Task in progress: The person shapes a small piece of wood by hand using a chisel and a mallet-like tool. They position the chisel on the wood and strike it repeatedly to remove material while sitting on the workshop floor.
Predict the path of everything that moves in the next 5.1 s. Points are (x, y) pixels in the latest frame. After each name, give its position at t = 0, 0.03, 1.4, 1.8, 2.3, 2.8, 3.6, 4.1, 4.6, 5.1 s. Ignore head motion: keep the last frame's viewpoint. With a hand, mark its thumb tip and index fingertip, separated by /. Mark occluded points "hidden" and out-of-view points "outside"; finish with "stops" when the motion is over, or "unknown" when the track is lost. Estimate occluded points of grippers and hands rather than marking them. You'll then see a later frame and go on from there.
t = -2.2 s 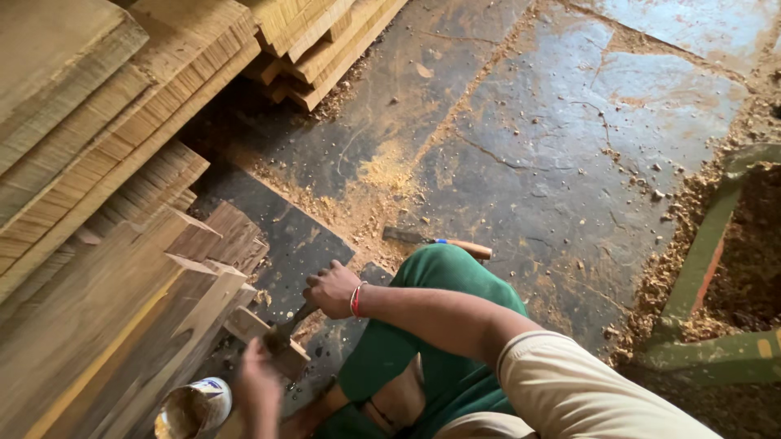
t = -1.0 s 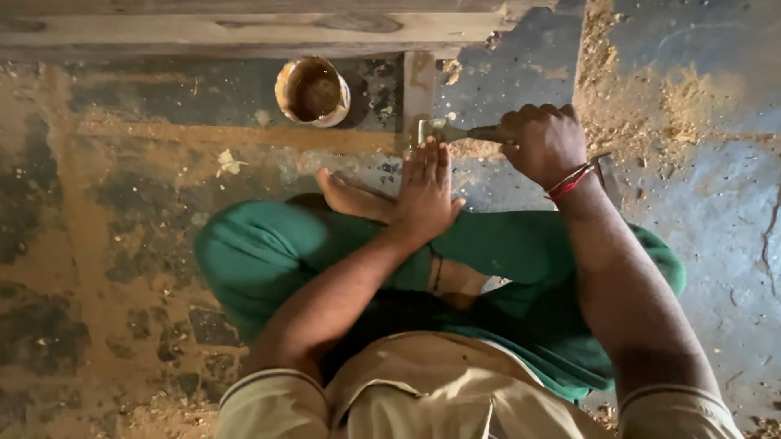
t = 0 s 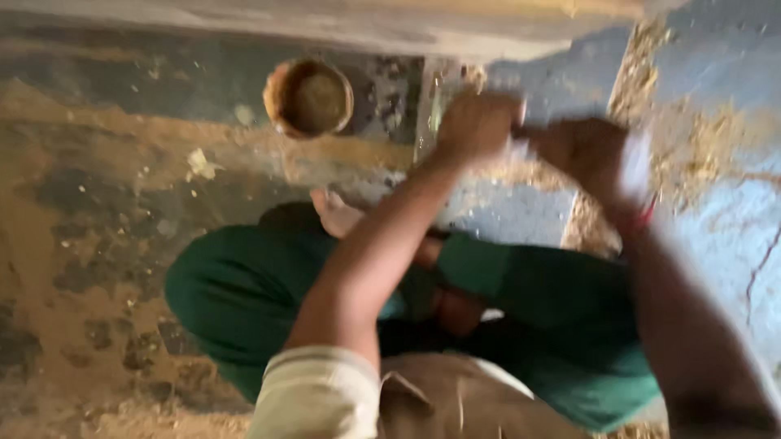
wide chisel with brown wooden handle: (515, 130) (522, 110) (527, 126) (522, 115) (534, 99) (527, 112) (519, 122) (481, 78) (476, 76) (474, 126)
left hand: (526, 147)/(510, 130) (530, 138)/(514, 120) (534, 158)/(522, 121) (537, 150)/(522, 127) (547, 133)/(528, 105) (536, 146)/(519, 117) (516, 134)/(498, 109) (463, 84)/(460, 73) (471, 90)/(471, 57) (426, 88)/(412, 59)
right hand: (534, 144)/(543, 125) (540, 126)/(551, 107) (542, 152)/(554, 127) (549, 140)/(545, 124) (554, 120)/(555, 103) (542, 135)/(539, 120) (536, 155)/(537, 135) (494, 117)/(506, 111) (488, 114)/(489, 95) (517, 187)/(537, 155)

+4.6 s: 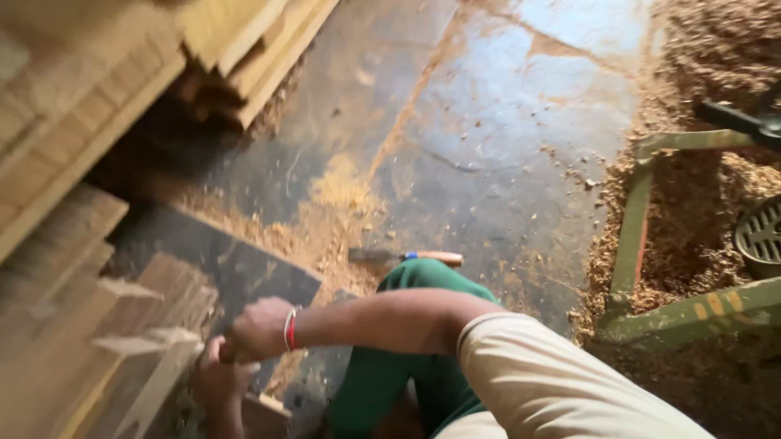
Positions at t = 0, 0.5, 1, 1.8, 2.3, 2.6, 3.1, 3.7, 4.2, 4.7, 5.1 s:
wide chisel with brown wooden handle: (229, 351) (275, 354) (268, 363) (273, 356) (280, 349) (276, 359) (277, 361) (270, 374) (241, 366) stops
left hand: (253, 346)/(231, 340) (243, 375)/(223, 376) (225, 396)/(224, 399) (218, 391)/(225, 394) (237, 386)/(225, 389) (229, 384)/(223, 387) (218, 392)/(220, 390) (213, 400)/(223, 395) (173, 424)/(185, 414) (175, 424)/(190, 417) (180, 423)/(195, 415)
right hand: (240, 364)/(234, 354) (311, 351)/(299, 325) (315, 351)/(302, 324) (319, 343)/(309, 326) (321, 337)/(308, 323) (321, 343)/(308, 327) (321, 345)/(310, 329) (322, 358)/(307, 338) (445, 322)/(479, 309) (416, 321)/(415, 298) (370, 323)/(376, 287)

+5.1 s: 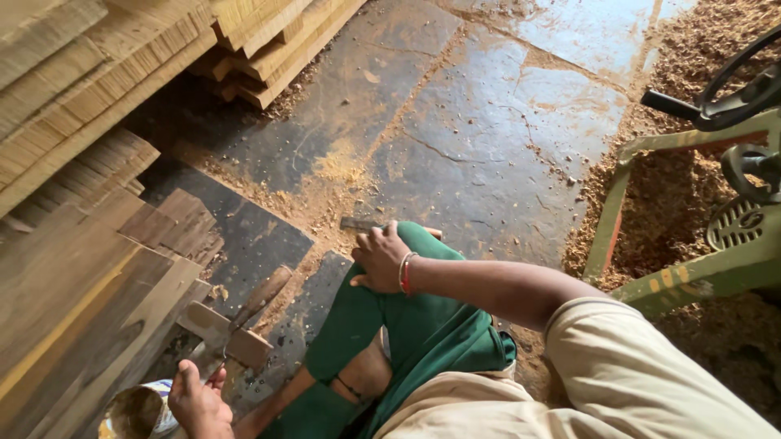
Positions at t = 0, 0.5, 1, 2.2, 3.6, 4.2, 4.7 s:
wide chisel with brown wooden handle: (238, 321) (237, 319) (233, 313) (244, 306) (243, 319) (252, 314) (264, 320)
left hand: (184, 362)/(198, 359) (183, 362)/(194, 359) (181, 359)/(192, 359) (189, 345)/(200, 344) (188, 350)/(192, 347) (194, 349)/(196, 343) (228, 352)/(223, 351)
right hand: (352, 284)/(361, 254) (339, 288)/(346, 268) (338, 285)/(346, 266) (355, 333)/(359, 326) outside (305, 296)/(269, 264) (303, 284)/(291, 276)

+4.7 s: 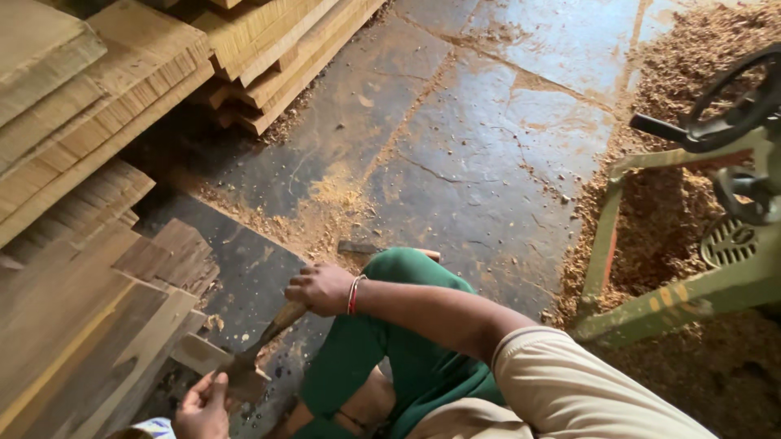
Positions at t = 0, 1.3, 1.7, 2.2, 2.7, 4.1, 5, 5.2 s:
wide chisel with brown wooden handle: (262, 340) (257, 335) (254, 332) (253, 331) (253, 330) (250, 309) (247, 322) (255, 314)
left hand: (222, 373)/(217, 371) (224, 379)/(224, 387) (219, 378)/(217, 386) (213, 379)/(211, 383) (212, 378)/(205, 377) (202, 355)/(206, 355) (179, 346)/(192, 331) (182, 337)/(193, 325)
right hand: (305, 304)/(292, 295) (299, 301)/(287, 293) (297, 301)/(288, 291) (296, 301)/(288, 291) (294, 299)/(289, 289) (428, 167)/(473, 133) (378, 268)/(392, 245) (384, 267)/(394, 239)

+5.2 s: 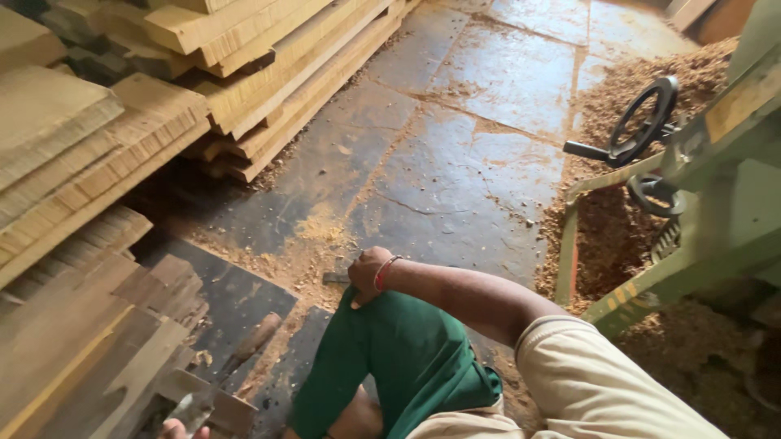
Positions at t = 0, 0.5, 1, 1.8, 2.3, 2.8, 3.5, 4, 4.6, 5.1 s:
wide chisel with brown wooden handle: (229, 366) (145, 341) (202, 366) (196, 367) (234, 379) (235, 377) (234, 389) (239, 380) (249, 363) (263, 362)
left hand: (152, 391)/(166, 380) (181, 384)/(191, 375) (156, 397)/(168, 389) (155, 416)/(165, 408) (183, 427)/(191, 424) (190, 420)/(189, 423) (194, 408)/(198, 417) (203, 423)/(203, 433) (272, 385)/(244, 374) (282, 349)/(265, 349)
right hand: (354, 308)/(364, 281) (762, 159)/(675, 108) (538, 124)/(472, 92) (486, 160)/(428, 127) (269, 347)/(252, 335) (261, 345)/(248, 339) (266, 350)/(254, 345) (267, 339)/(256, 332) (271, 340)/(263, 333) (269, 353)/(255, 337)

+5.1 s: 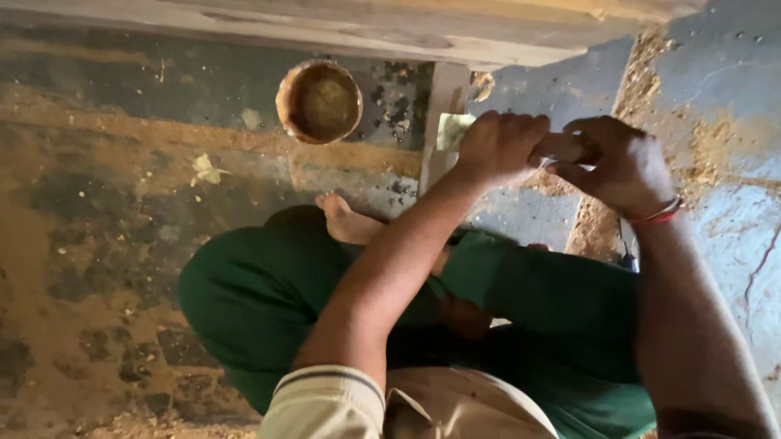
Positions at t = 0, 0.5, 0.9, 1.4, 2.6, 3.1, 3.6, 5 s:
wide chisel with brown wooden handle: (527, 143) (535, 155) (533, 156) (531, 159) (532, 156) (527, 176) (526, 194) (533, 169)
left hand: (545, 154)/(539, 130) (545, 155)/(534, 141) (547, 161)/(531, 142) (549, 167)/(536, 142) (544, 176)/(530, 149) (535, 193)/(525, 161) (526, 205)/(527, 172) (546, 171)/(536, 150)
right hand: (552, 159)/(571, 127) (559, 178)/(572, 146) (560, 169)/(569, 145) (552, 165)/(561, 138) (548, 168)/(545, 157) (546, 178)/(541, 166) (548, 199)/(541, 182) (553, 175)/(561, 152)

